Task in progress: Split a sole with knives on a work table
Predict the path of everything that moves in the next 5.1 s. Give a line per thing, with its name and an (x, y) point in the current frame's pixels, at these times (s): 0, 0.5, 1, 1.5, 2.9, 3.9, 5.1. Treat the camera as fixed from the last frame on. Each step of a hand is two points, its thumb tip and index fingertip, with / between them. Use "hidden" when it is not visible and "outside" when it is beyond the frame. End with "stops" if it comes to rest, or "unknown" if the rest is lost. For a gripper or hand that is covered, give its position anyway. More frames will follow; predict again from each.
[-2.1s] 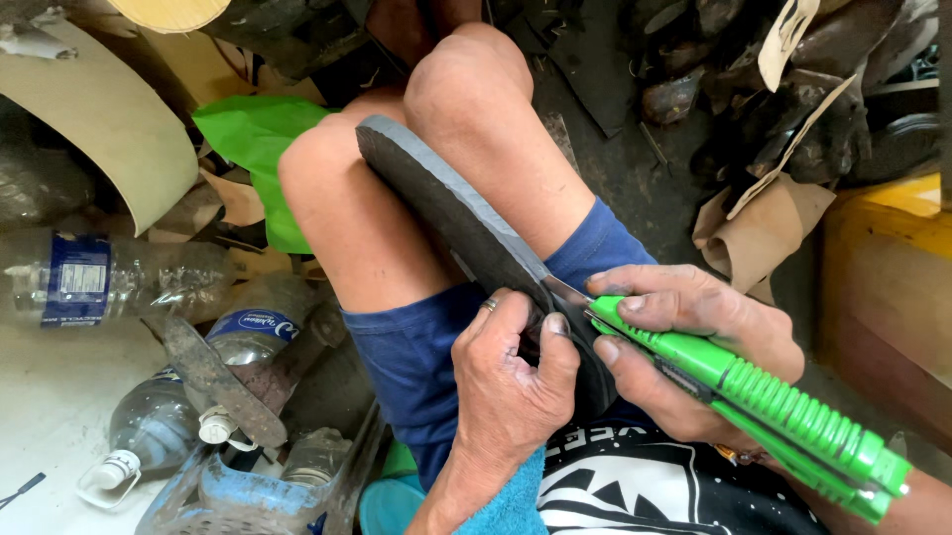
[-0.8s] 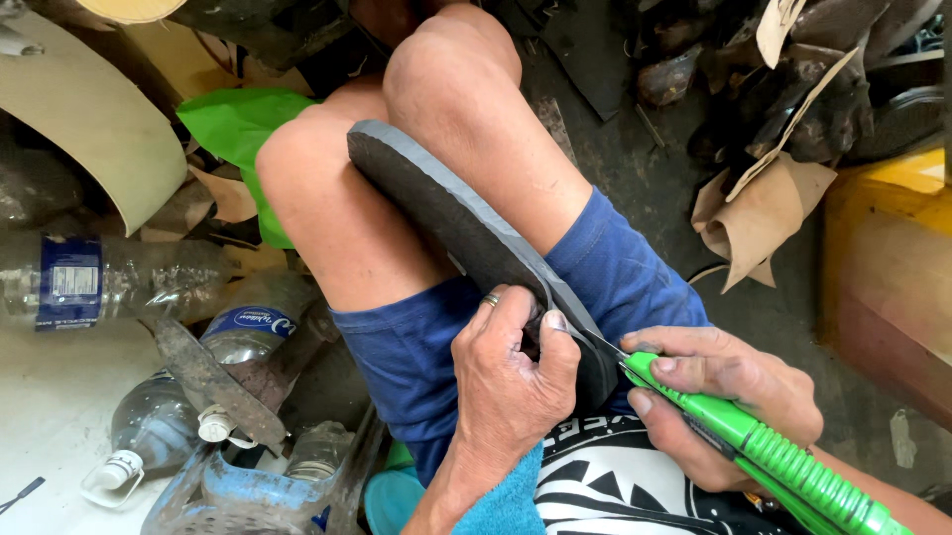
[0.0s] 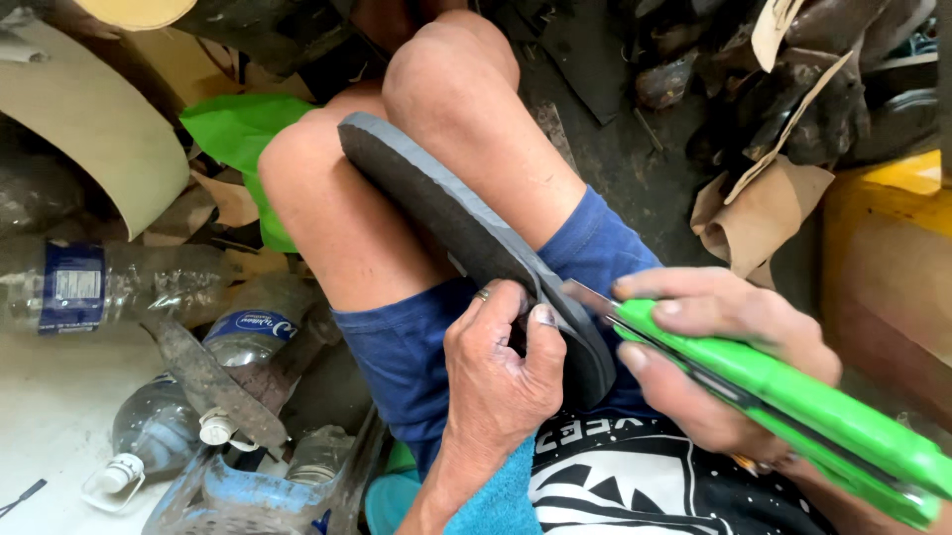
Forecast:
black and grey foam sole: (473, 238) (463, 232) (470, 243) (473, 246) (464, 238) (471, 245) (491, 230)
green utility knife: (766, 391) (701, 375) (709, 395) (733, 424) (743, 386) (723, 443) (841, 333)
left hand: (536, 310)/(520, 337) (536, 309)/(520, 335) (540, 314)/(523, 339) (539, 317)/(522, 344) (553, 330)/(521, 337) (551, 333)/(531, 346) (658, 347)/(572, 343)
right hand: (633, 363)/(669, 319) (581, 334)/(617, 302) (590, 349)/(622, 325) (615, 377)/(647, 361) (601, 345)/(639, 311) (608, 386)/(635, 372) (667, 325)/(681, 297)

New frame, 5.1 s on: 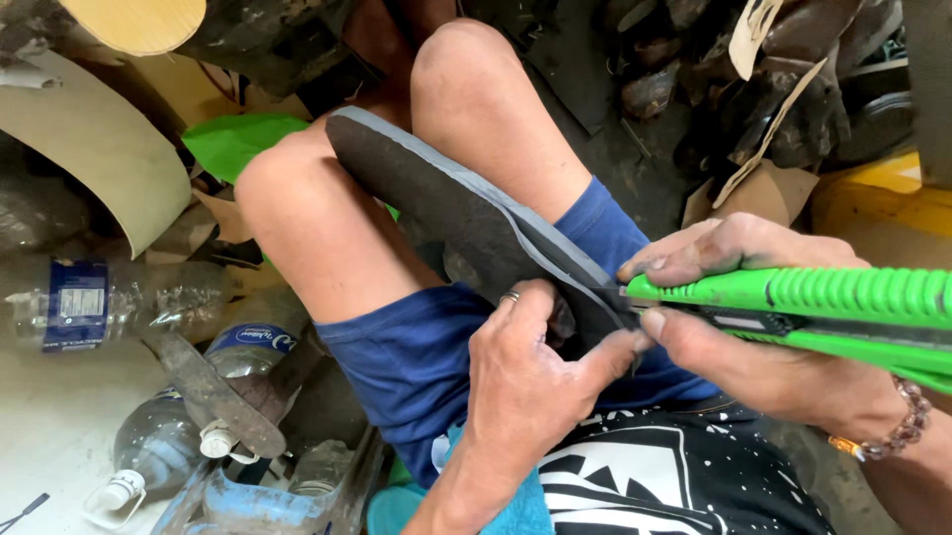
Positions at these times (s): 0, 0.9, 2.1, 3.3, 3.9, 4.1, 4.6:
green utility knife: (803, 312) (759, 391) (739, 331) (754, 418) (779, 336) (688, 308) (709, 334)
left hand: (640, 337)/(559, 336) (581, 308)/(562, 341) (571, 318)/(560, 342) (579, 325)/(561, 350) (572, 321)/(563, 346) stops
right hand: (645, 313)/(656, 285) (626, 342)/(652, 321) (606, 305)/(631, 270) (646, 378)/(675, 358) (641, 321)/(673, 277) (563, 281)/(590, 252) (582, 300)/(611, 279)

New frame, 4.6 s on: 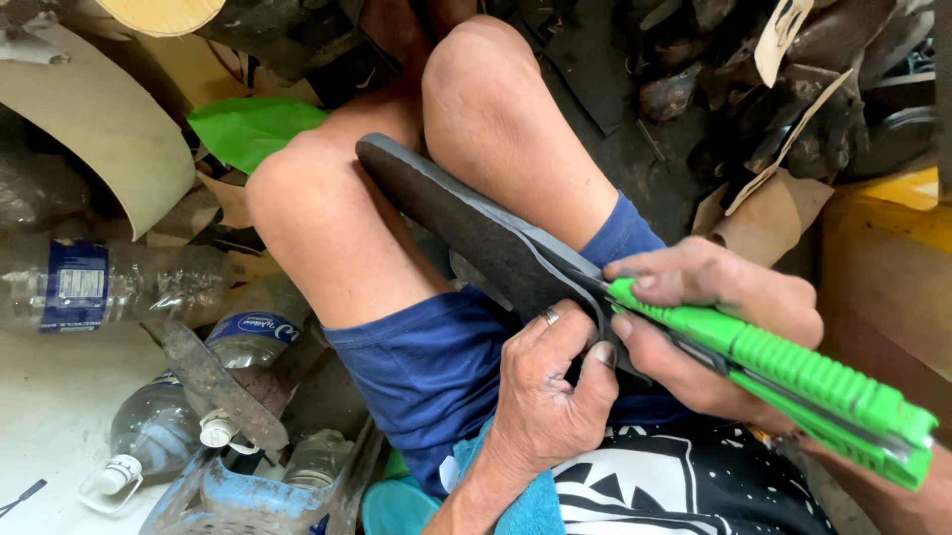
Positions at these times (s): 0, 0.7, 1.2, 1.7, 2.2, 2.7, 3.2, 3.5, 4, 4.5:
black and grey foam sole: (494, 245) (507, 253) (513, 253) (527, 258) (496, 216) (511, 208) (513, 152) (507, 146) (509, 138) (502, 144)
green utility knife: (751, 361) (790, 449) (813, 460) (907, 258) (919, 169) (854, 326) (816, 282) (797, 319) (875, 349) (762, 259)
left hand: (599, 342)/(581, 364) (607, 349)/(583, 374) (607, 336)/(586, 363) (719, 325)/(635, 328) (685, 260)/(617, 267) (642, 256)/(613, 288) (626, 181)/(592, 232) (621, 186)/(591, 231) (612, 184)/(577, 231) (618, 186)/(582, 237)
right hand: (613, 317)/(647, 297) (667, 397)/(699, 376) (691, 415)/(726, 391) (735, 288)/(786, 252) (696, 216)/(759, 174) (725, 301)/(765, 245) (693, 237)/(749, 187) (685, 258)/(738, 225) (734, 312)/(780, 267) (672, 194)/(682, 168)

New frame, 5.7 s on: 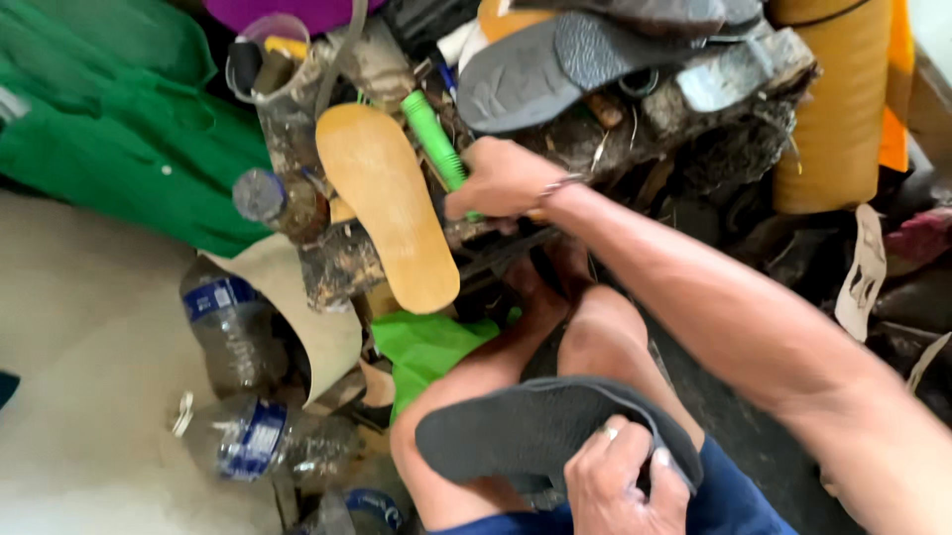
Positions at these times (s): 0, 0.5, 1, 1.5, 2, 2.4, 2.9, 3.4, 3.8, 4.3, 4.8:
black and grey foam sole: (550, 427) (541, 425) (561, 430) (583, 462) (578, 456) (573, 438) (585, 444) (578, 430) (593, 430) stops
green utility knife: (439, 153) (408, 187) stops
wide-bladed knife with wooden handle: (625, 12) outside (696, 274) outside outside outside (756, 510) outside (766, 519) (784, 522) outside
left hand: (664, 454)/(644, 473) (645, 394)/(629, 414) (664, 475)/(651, 502) outside (693, 530)/outside (692, 519)/outside (694, 519)/outside (692, 505)/(670, 523) (699, 502)/(672, 520) (706, 524)/(678, 534) (696, 513)/(665, 528)
right hand: (457, 209)/(477, 203) (596, 18)/outside (918, 191)/(902, 143) outside outside outside outside/(814, 514) outside outside/(827, 520) outside outside

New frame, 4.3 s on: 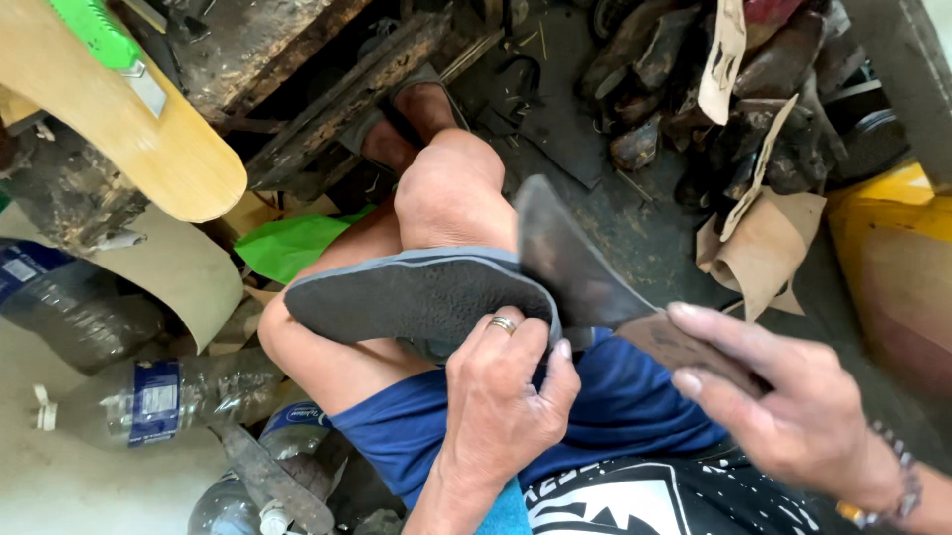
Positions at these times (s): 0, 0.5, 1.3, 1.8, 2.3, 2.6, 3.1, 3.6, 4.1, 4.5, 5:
wide-bladed knife with wooden handle: (637, 320) (670, 395) (682, 413) (612, 331) (666, 405) (619, 357) (658, 393) (593, 285) (594, 297) (656, 373) (637, 359)
left hand: (561, 347)/(534, 366) (547, 341)/(520, 365) (544, 339)/(517, 365) (529, 333)/(494, 361) (537, 335)/(502, 362) (528, 333)/(491, 360) (533, 334)/(498, 359) (539, 355)/(505, 371) (577, 328)/(528, 361) (528, 348)/(502, 382) (514, 346)/(489, 376)
right hand: (679, 387)/(682, 317) (722, 467)/(714, 386) (743, 476)/(719, 395) (649, 395)/(660, 324) (725, 466)/(706, 389) (658, 423)/(660, 341) (718, 456)/(690, 377) (664, 334)/(615, 254) (672, 343)/(632, 246) (716, 435)/(686, 351) (696, 419)/(669, 341)

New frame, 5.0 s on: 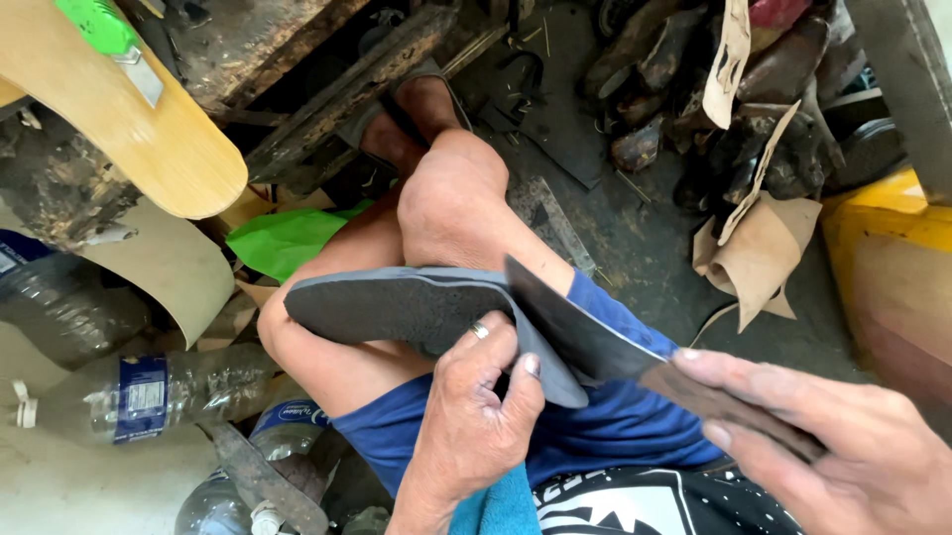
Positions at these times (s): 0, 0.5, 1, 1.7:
wide-bladed knife with wooden handle: (654, 372) (633, 336) (671, 382) (610, 287)
left hand: (530, 357)/(504, 387) (530, 345)/(500, 380) (512, 338)/(481, 367) (522, 322)/(500, 360)
right hand: (715, 434)/(689, 354) (707, 410)/(681, 319) (728, 440)/(698, 356) (690, 387)/(692, 285)

